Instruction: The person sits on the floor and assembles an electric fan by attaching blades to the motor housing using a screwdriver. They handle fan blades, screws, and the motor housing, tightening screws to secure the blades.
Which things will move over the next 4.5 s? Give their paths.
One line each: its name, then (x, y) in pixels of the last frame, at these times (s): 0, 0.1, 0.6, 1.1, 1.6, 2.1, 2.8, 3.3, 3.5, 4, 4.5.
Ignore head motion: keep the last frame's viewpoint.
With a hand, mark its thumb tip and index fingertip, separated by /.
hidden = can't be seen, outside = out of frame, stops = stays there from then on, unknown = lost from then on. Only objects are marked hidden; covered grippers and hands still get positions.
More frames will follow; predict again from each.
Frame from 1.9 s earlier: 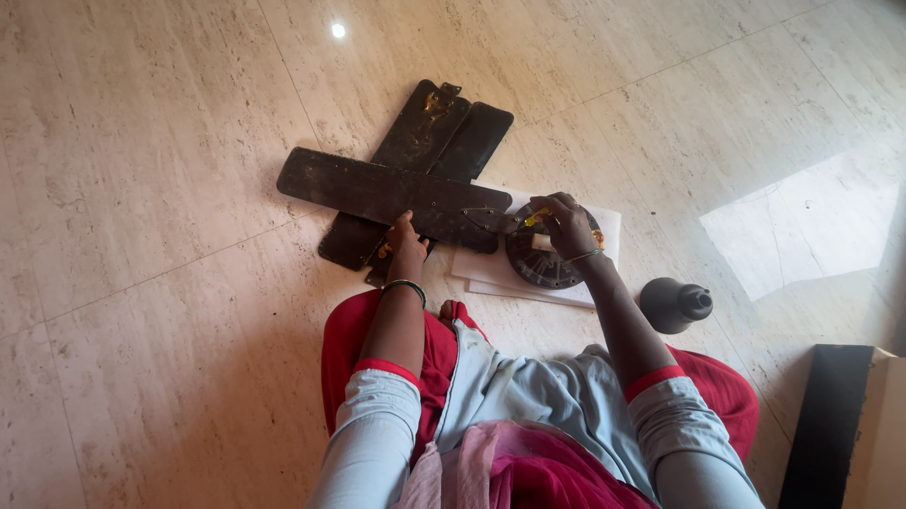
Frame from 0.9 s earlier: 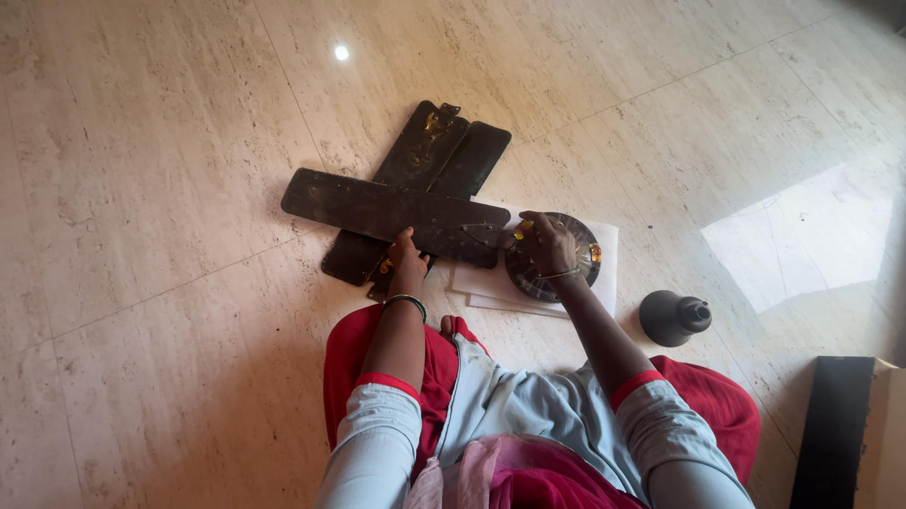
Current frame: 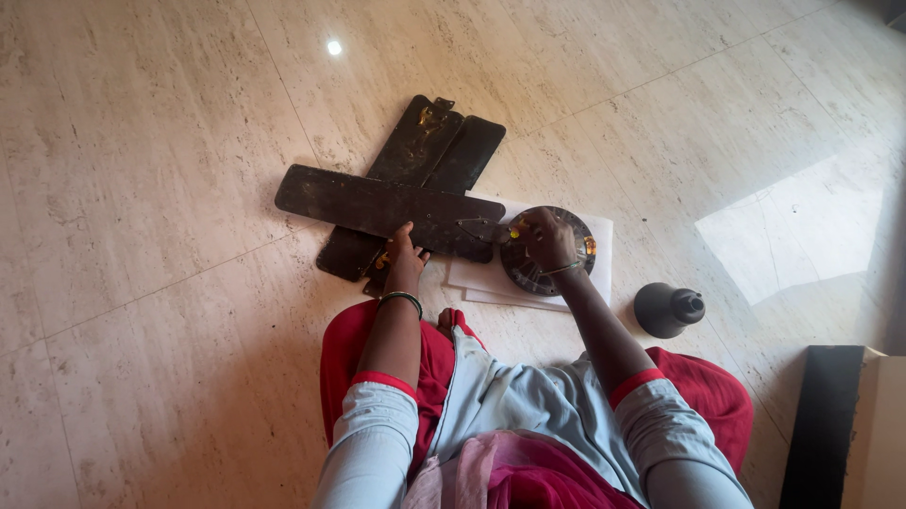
left hand: (411, 222)/(397, 237) (412, 221)/(396, 237) (418, 223)/(381, 238) stops
right hand: (518, 225)/(523, 218) (518, 227)/(528, 210) (514, 225)/(517, 213) (510, 221)/(511, 211) (511, 224)/(503, 211) (510, 224)/(505, 216) (512, 227)/(503, 217) (509, 231)/(500, 221) (509, 227)/(507, 219) stops

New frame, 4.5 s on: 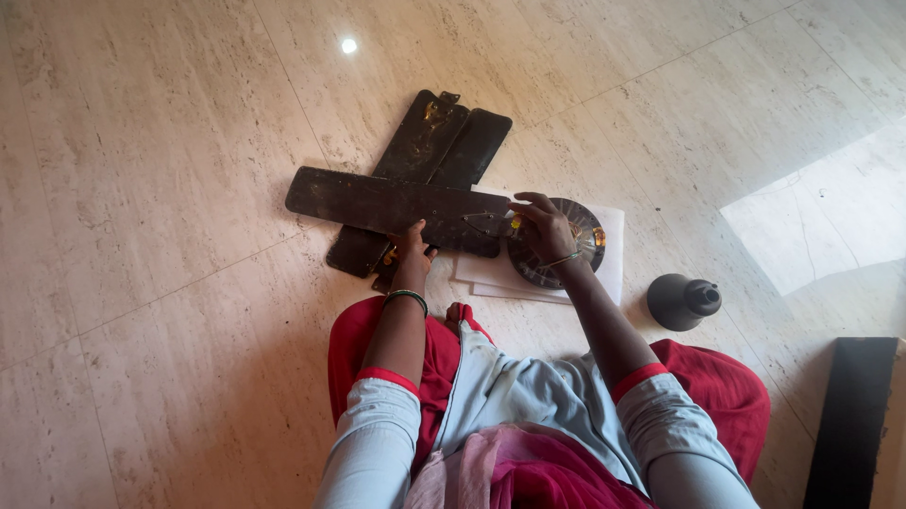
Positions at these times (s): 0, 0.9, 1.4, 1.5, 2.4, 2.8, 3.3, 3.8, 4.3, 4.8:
left hand: (423, 221)/(389, 236) (424, 223)/(388, 235) (425, 222)/(391, 235) (425, 222)/(391, 236) (425, 222)/(391, 236) (425, 221)/(391, 234) (424, 221)/(391, 235) (425, 222)/(392, 236) (423, 220)/(409, 235) (424, 220)/(413, 232)

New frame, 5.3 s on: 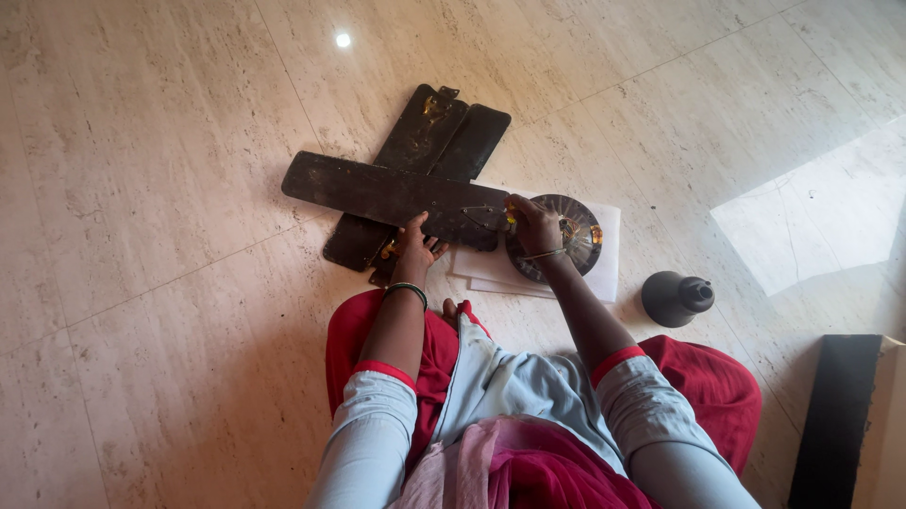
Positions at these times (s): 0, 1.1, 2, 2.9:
yellow-handled screwdriver: (511, 216) (512, 218) (605, 274) (603, 307)
dark brown fan blade: (395, 198) (398, 193) (415, 164) (420, 160)
left hand: (426, 213)/(409, 224) (424, 204)/(424, 220) (424, 196)/(424, 198) (433, 248)/(423, 226)
right hand: (512, 208)/(509, 198) (517, 216)/(509, 202) (636, 259)/(640, 242) (624, 284)/(627, 272)

